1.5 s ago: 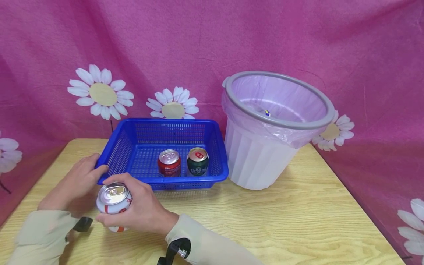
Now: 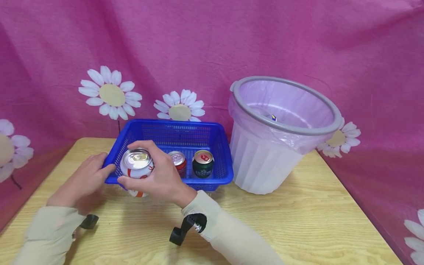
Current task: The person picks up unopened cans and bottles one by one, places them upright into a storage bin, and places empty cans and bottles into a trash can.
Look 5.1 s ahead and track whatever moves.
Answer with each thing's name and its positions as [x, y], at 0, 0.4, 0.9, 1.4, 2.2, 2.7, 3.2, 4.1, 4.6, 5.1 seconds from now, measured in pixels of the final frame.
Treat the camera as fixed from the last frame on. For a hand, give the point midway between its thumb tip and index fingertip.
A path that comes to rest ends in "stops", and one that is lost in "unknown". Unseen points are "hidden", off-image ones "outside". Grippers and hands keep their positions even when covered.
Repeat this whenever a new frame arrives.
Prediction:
white and red soda can: [138, 169] [141, 164] [143, 156] [146, 153] [143, 153] [140, 156] [139, 159] [139, 161] [141, 163] [142, 163]
right hand: [131, 162] [135, 155] [138, 147] [141, 143] [139, 144] [136, 150] [135, 154] [137, 157] [139, 159] [142, 160]

